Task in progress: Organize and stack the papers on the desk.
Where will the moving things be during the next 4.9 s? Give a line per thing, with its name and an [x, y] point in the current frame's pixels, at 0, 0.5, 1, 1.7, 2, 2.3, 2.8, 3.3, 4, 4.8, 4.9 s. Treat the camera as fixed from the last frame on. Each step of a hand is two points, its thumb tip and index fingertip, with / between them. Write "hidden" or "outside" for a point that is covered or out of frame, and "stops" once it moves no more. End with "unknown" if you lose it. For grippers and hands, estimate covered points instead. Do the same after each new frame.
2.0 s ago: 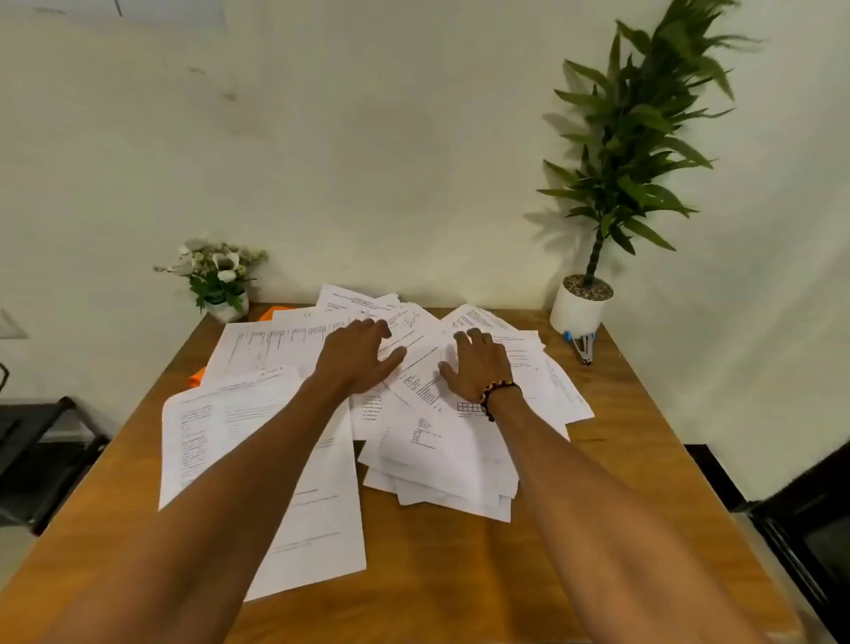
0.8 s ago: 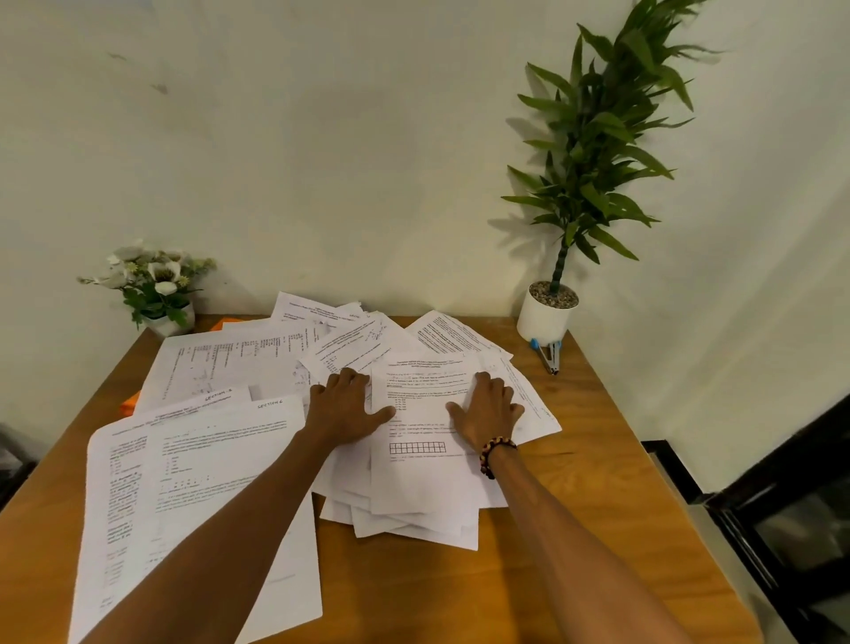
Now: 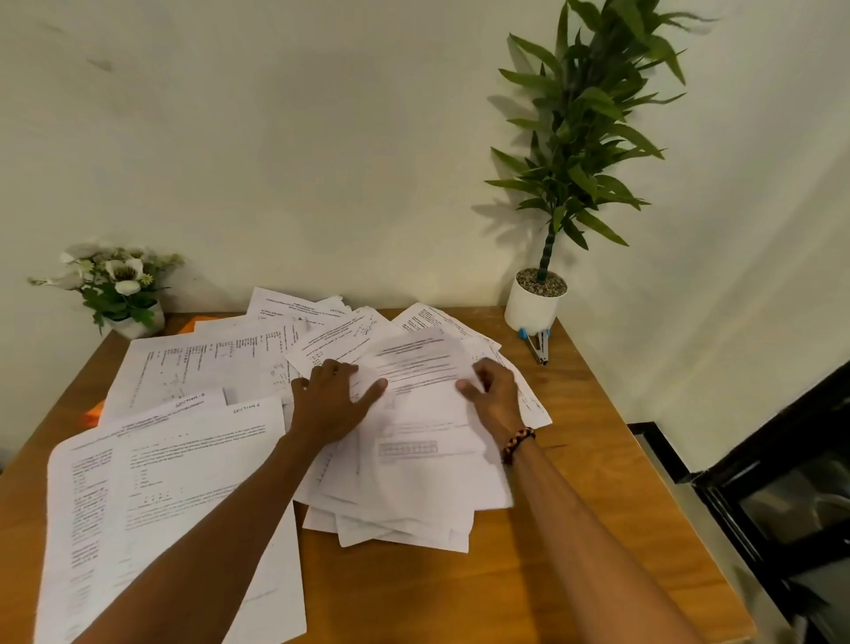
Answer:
printed sheet with grid diagram: [414, 428] [385, 480] [404, 499] [383, 489] [389, 485] [391, 503] [398, 499] [393, 503] [391, 518] stops
printed question sheet: [485, 489] [485, 489] [459, 367] [466, 362] [458, 377] [452, 364] [454, 396] [481, 408] [458, 406] [449, 391] [467, 373]
printed sheet with header and pen sketch: [339, 345] [339, 345] [363, 357] [347, 351] stops
left hand: [381, 383]/[352, 369] [400, 388]/[396, 385] [394, 401]/[385, 400] [364, 394]/[359, 373] [371, 388]/[363, 387] [387, 402]/[381, 401] [389, 401]/[384, 398] [390, 401]/[380, 402] [390, 415]/[397, 390] [385, 416]/[391, 393] [385, 417]/[391, 395]
right hand: [457, 385]/[470, 386] [435, 387]/[445, 410] [442, 394]/[459, 383] [424, 405]/[432, 368] [468, 380]/[474, 358] [443, 398]/[447, 391] [441, 364]/[436, 361] [476, 382]/[466, 373] [437, 370]/[443, 381] [498, 332]/[493, 327] [524, 310]/[519, 301]

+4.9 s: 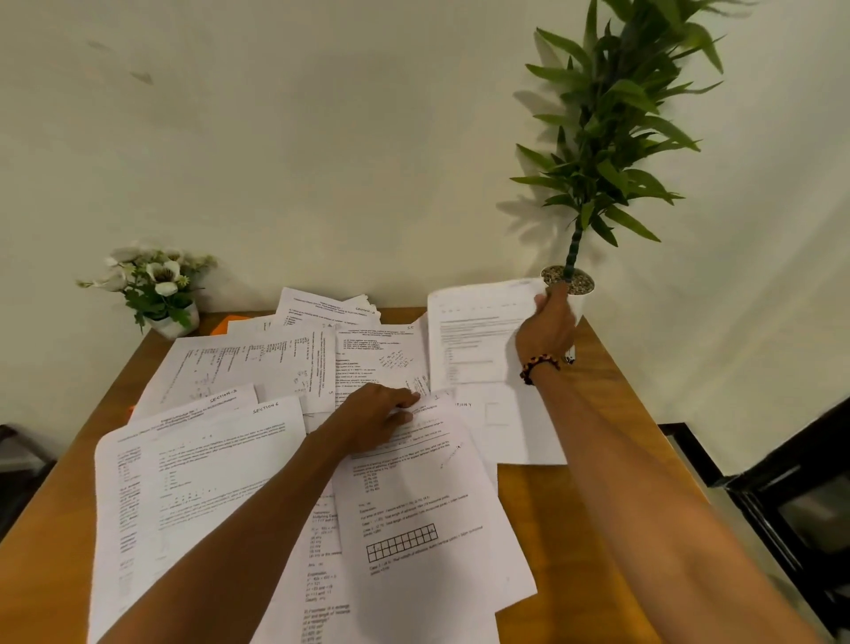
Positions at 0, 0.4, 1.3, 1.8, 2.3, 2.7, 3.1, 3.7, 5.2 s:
printed sheet with grid diagram: [422, 511] [452, 456] [491, 375] [440, 341] [431, 352] [434, 465] [441, 485] [439, 489] [433, 472]
printed question sheet: [494, 372] [513, 369] hidden hidden hidden hidden hidden hidden hidden
printed sheet with table columns: [548, 399] [548, 399] [548, 399] [548, 399] [548, 399] [502, 385] [514, 391] [525, 387] [517, 408]
left hand: [410, 415]/[416, 393] [436, 355]/[428, 356] [454, 295]/[440, 302] [385, 330]/[378, 312] [373, 313]/[374, 310] [413, 385]/[407, 373] [436, 400]/[441, 389] [435, 400]/[444, 385] [418, 387]/[421, 388]
right hand: [551, 308]/[546, 299] [527, 286]/[525, 291] [473, 308]/[485, 289] [493, 324]/[501, 314] [484, 326]/[502, 321] [503, 421]/[502, 418] [548, 396]/[550, 381] [548, 425]/[544, 378] [471, 385]/[464, 360]

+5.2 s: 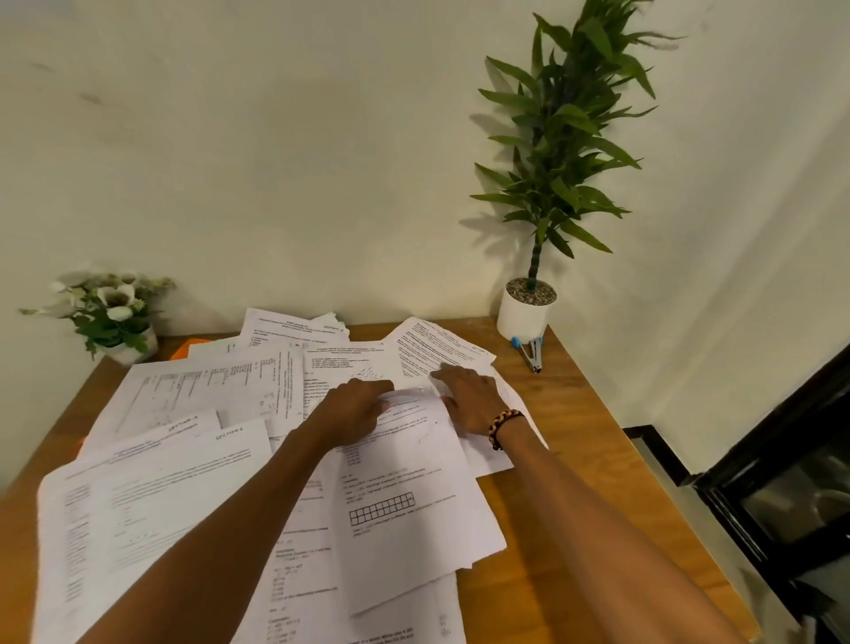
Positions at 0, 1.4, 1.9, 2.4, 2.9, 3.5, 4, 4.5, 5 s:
printed sheet with grid diagram: [405, 489] [320, 513] [204, 578] [220, 577] [257, 579] [290, 579] [299, 571] [335, 556] [351, 551]
printed sheet with table columns: [485, 418] [485, 423] [485, 423] [485, 423] [479, 426] [469, 434] [469, 430] [467, 481] [484, 492]
question sheet with blue handwriting: [312, 584] [312, 584] [279, 578] [291, 601] [363, 592] [389, 630] [445, 625] stops
left hand: [388, 403]/[391, 404] [297, 416]/[293, 422] [231, 453]/[219, 467] [245, 449]/[236, 460] [302, 453]/[303, 445] [352, 457]/[369, 413] [356, 457]/[363, 429] [387, 445]/[406, 398] [405, 449]/[426, 397]
right hand: [442, 398]/[433, 373] [370, 393]/[365, 379] [307, 441]/[321, 409] [349, 407]/[354, 393] [415, 441]/[414, 391] [422, 429]/[415, 399] [440, 423]/[442, 376] [456, 399]/[444, 380] [476, 413]/[451, 392]

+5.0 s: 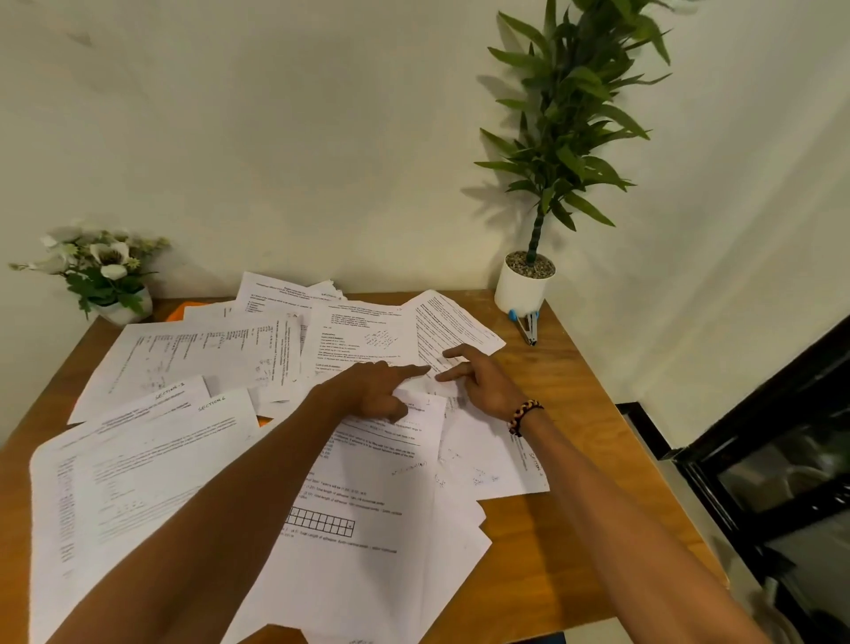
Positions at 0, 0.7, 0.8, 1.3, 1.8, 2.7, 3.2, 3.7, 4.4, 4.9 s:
printed sheet with grid diagram: [348, 507] [347, 494] [352, 497] [359, 505] [362, 509] [389, 493] [430, 412] [431, 370] [431, 348] [410, 330]
printed text sheet: hidden [441, 374] [442, 374] [445, 378] [439, 375] [525, 288] [521, 352] [515, 372] [532, 334] hidden
printed sheet with table columns: [485, 445] [494, 465] stops
left hand: [402, 414]/[423, 365] [395, 396]/[400, 345] [406, 402]/[421, 348] [404, 408]/[413, 358] [399, 417]/[418, 366] [398, 413]/[415, 354] [407, 334]/[404, 304] [390, 303]/[388, 307] [399, 327]/[381, 306] [351, 287]/[342, 284]
right hand: [472, 382]/[448, 360] [487, 386]/[461, 371] [482, 389]/[457, 374] [476, 372]/[469, 367] [443, 369]/[470, 343] [575, 230]/[575, 223] [444, 298]/[439, 308] [396, 296]/[426, 306] [432, 292]/[410, 278] [421, 280]/[422, 265]

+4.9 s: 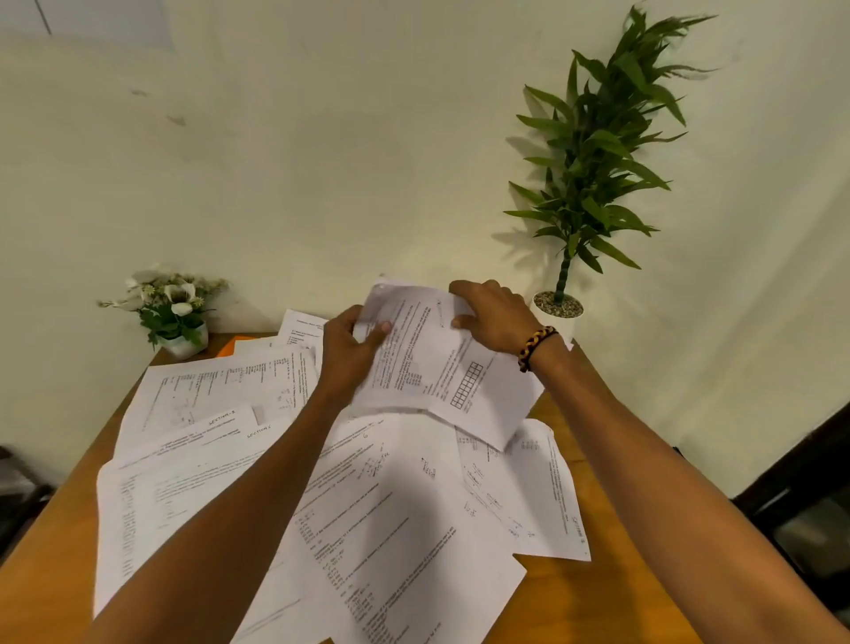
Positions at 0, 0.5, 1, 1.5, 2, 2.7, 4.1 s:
printed sheet with grid diagram: [445, 365] [400, 377] [326, 475] [338, 525] [396, 536] [418, 457] [395, 474]
white sheet with pen notes: hidden hidden [414, 438] [428, 454] [441, 428] [495, 376] hidden
printed sheet with header and pen sketch: [356, 357] [356, 357] [356, 357] [356, 357] [356, 357] [356, 357] [388, 316]
left hand: [392, 324]/[384, 321] [359, 305]/[360, 301] [314, 386]/[322, 376] [349, 431]/[355, 409] [383, 444]/[380, 433] [395, 374]/[395, 350] [358, 398]/[354, 377]
right hand: [455, 318]/[456, 304] [418, 335]/[427, 332] [446, 391]/[447, 391] [441, 419]/[438, 393] [453, 382]/[458, 377] [450, 297]/[448, 298] [447, 340]/[445, 338]

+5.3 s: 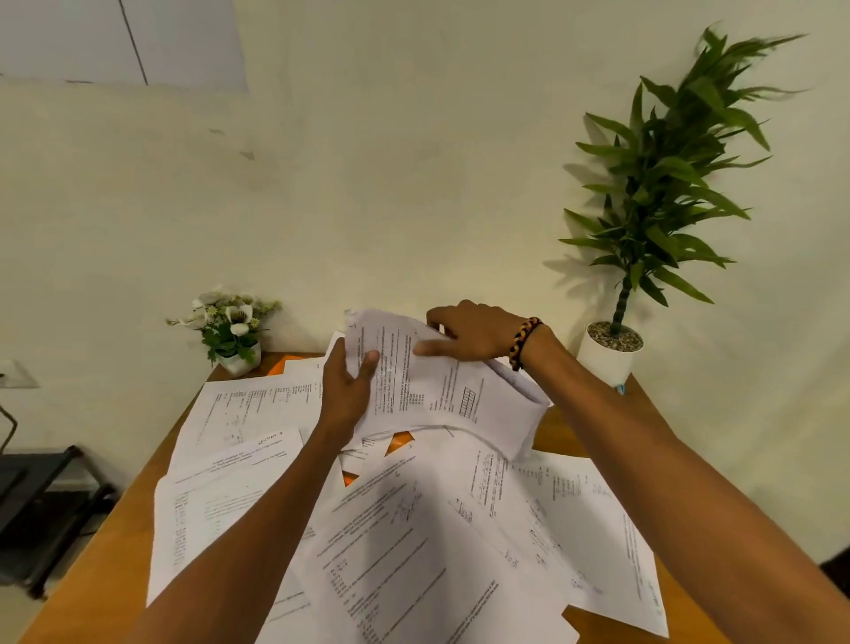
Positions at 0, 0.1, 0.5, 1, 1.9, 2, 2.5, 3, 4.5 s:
printed sheet with grid diagram: [438, 385] [435, 379] [444, 396] [430, 379] [442, 379] [442, 380] [439, 409] [408, 478] [401, 527]
left hand: [376, 350]/[366, 345] [373, 344]/[361, 343] [400, 370]/[392, 371] [374, 358]/[370, 356] [401, 368]/[392, 359] [399, 373]/[392, 363] [385, 380]/[377, 372] [371, 421]/[363, 413] [380, 427]/[378, 411]
right hand: [418, 345]/[442, 341] [443, 355]/[440, 334] [449, 353]/[435, 339] [495, 368]/[499, 348] [485, 380]/[497, 362] [484, 385]/[495, 367] [491, 397]/[495, 378] [469, 420]/[492, 375] [441, 424]/[428, 423]

